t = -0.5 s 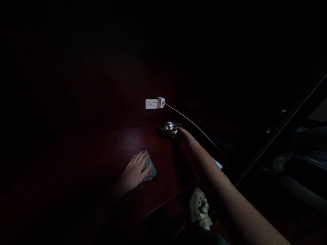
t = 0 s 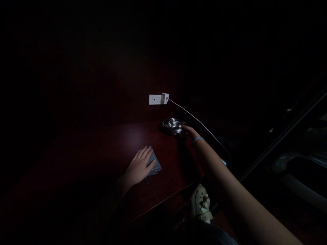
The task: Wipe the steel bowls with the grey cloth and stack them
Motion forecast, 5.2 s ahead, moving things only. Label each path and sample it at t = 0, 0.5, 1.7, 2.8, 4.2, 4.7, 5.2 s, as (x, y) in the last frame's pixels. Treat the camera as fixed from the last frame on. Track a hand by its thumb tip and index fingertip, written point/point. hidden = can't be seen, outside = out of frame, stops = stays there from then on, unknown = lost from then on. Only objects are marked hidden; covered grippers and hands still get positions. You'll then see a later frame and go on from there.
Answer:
grey cloth: (151, 163) (152, 163) (180, 144) (183, 139) stops
left hand: (153, 159)/(154, 150) (153, 159)/(153, 153) (132, 149)/(134, 148) (134, 152)/(135, 153) (141, 158)/(143, 150) (144, 156)/(140, 147) (144, 152)/(136, 145)
right hand: (179, 126)/(180, 126) (181, 125)/(184, 127) (169, 146)/(172, 143) (171, 146)/(176, 140) (171, 148)/(172, 142) (171, 149)/(173, 140) (169, 156)/(168, 147)

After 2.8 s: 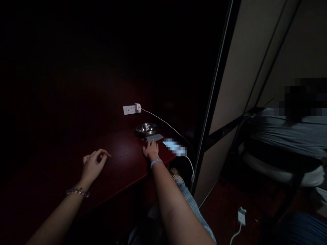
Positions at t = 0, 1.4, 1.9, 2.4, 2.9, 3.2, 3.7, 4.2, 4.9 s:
left hand: (106, 155)/(108, 157) (115, 161)/(118, 155) (119, 159)/(116, 153) (119, 155)/(113, 152) stops
right hand: (144, 147)/(149, 141) (143, 148)/(146, 143) (143, 149)/(146, 141) (141, 155)/(141, 148) (174, 141)/(172, 133) (183, 146)/(181, 137) (188, 143)/(183, 143) (189, 143)/(183, 144) (185, 145)/(183, 145)

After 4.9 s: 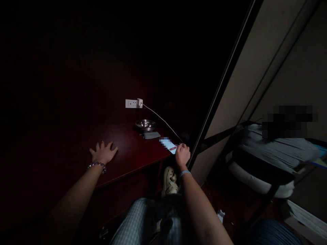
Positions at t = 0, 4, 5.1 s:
left hand: (117, 145)/(111, 142) (109, 141)/(108, 145) unknown

